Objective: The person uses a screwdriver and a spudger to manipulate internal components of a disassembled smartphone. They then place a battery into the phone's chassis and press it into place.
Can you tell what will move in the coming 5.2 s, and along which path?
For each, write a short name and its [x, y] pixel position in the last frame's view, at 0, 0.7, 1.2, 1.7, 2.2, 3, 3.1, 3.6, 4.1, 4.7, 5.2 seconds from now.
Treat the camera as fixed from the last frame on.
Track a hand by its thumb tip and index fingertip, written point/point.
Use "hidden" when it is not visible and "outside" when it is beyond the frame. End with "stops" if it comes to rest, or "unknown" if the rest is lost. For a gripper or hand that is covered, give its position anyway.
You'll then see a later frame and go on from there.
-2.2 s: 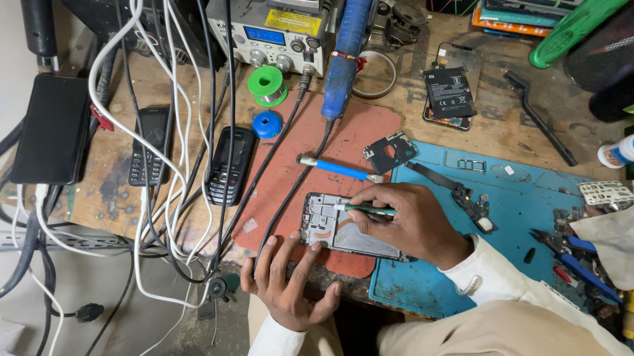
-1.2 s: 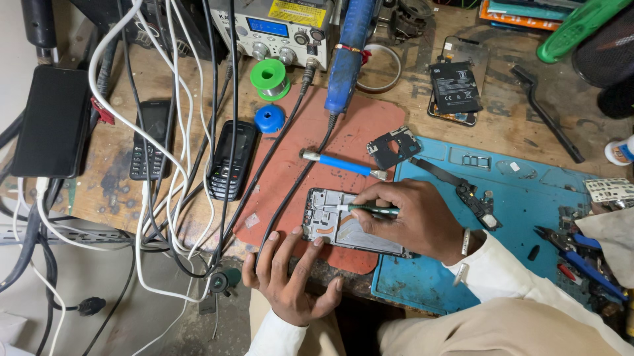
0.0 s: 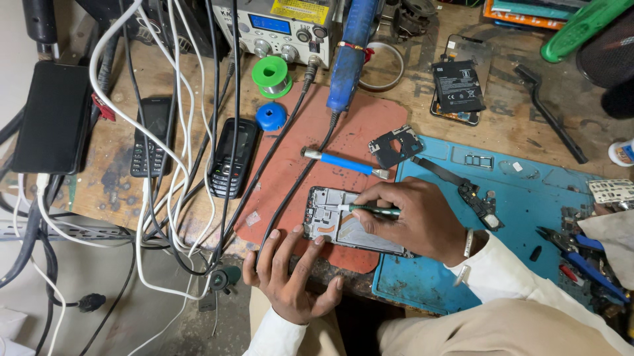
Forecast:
green precision screwdriver: [369, 209] [376, 212] [367, 223] [367, 220] [367, 220] [367, 221] [366, 230] [367, 231] [368, 230] [368, 227] [365, 224]
right hand: [357, 219]/[360, 203] [368, 224]/[373, 209] [356, 235]/[358, 221] [357, 235]/[361, 219] [356, 234]/[360, 221] [357, 236]/[360, 220] [356, 241]/[357, 227] [356, 243]/[358, 227] [358, 242]/[361, 226] [360, 243]/[363, 226] [360, 237]/[356, 223]

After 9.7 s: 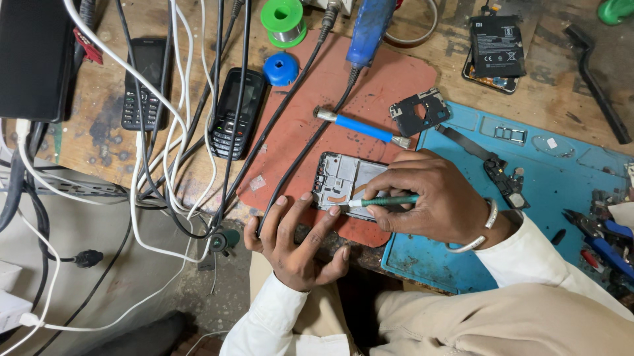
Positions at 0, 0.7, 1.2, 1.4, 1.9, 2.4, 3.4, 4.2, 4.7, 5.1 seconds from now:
left hand: [348, 247]/[333, 208] [351, 241]/[335, 203] [354, 242]/[339, 207] [355, 242]/[338, 207] [352, 243]/[339, 208] [355, 240]/[338, 203] [336, 245]/[319, 214] [334, 244]/[321, 212] [336, 241]/[323, 202] [339, 241]/[330, 202]

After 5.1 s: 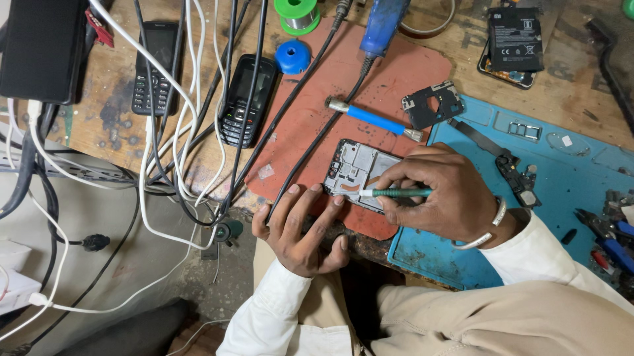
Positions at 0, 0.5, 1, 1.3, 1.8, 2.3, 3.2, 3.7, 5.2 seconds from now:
green precision screwdriver: [393, 193] [394, 189] [444, 98] stops
blue double-ended brush tool: [376, 120] [376, 120] [376, 120] [379, 125] [400, 167] [398, 183] [397, 185] [385, 193] [565, 189]
right hand: [382, 207]/[385, 186] [382, 204]/[387, 187] [433, 121]/[446, 103] [394, 145]/[402, 125] [382, 177]/[385, 155] [372, 191]/[369, 173] [374, 182]/[370, 160] [368, 187]/[363, 161] [522, 193]/[546, 177]

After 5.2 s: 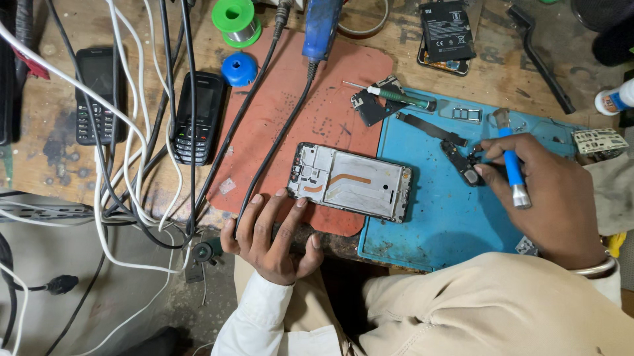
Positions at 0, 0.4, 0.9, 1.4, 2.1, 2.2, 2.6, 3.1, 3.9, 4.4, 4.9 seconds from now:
blue double-ended brush tool: [512, 162] [498, 167] [514, 168] [549, 163] [512, 175] [520, 174] [560, 176] [459, 167] [403, 168] [409, 168] [405, 173]
silver smartphone chassis: [351, 182] [351, 182] [351, 182] [350, 181] [338, 174] [342, 174] [339, 173] [329, 182] [342, 140] [345, 132] [346, 132]
small charging port circuit board: [474, 161] [467, 160] [471, 171] [467, 174] [465, 168] [476, 162] [508, 174] [405, 179] [361, 180] stops
black oblong speaker module: [462, 163] [454, 164] [452, 162] [452, 156] [455, 156] [460, 148] [473, 150] stops
left hand: [313, 234]/[300, 200] [314, 233]/[301, 199] [316, 230]/[303, 200] [395, 228]/[380, 202] [390, 220]/[373, 204] [392, 222]/[372, 209] [369, 237]/[362, 221] [342, 248]/[342, 222] [336, 203]/[321, 174] [326, 190]/[321, 165] [343, 231]/[330, 209]
right hand: [478, 171]/[496, 153] [477, 180]/[486, 157] [481, 182]/[496, 160] [508, 170]/[535, 152] [477, 187]/[496, 168] [483, 182]/[506, 165] [513, 184]/[544, 171] [426, 190]/[439, 165] [378, 189]/[384, 167] [384, 194]/[390, 170] [383, 193]/[388, 173]

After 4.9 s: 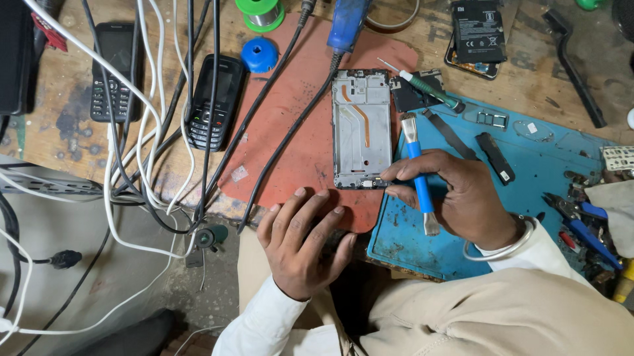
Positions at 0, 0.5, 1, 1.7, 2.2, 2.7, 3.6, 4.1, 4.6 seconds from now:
blue double-ended brush tool: [420, 176] [419, 174] [421, 174] [414, 179] [408, 184] [407, 187] [404, 201] [386, 202] [377, 196]
silver smartphone chassis: [363, 130] [363, 130] [363, 130] [363, 130] [363, 130] [363, 130] [361, 129] [348, 132] [343, 129]
small charging port circuit board: [369, 182] [370, 182] [372, 182] [368, 183] [366, 183] [364, 183] [359, 181] [344, 182] [340, 182]
right hand: [395, 194]/[403, 174] [394, 195]/[405, 174] [396, 198]/[404, 175] [392, 194]/[399, 182] [405, 201]/[390, 186] [401, 201]/[389, 189] [388, 209]/[387, 194] [371, 217]/[370, 198] [371, 214]/[366, 193]

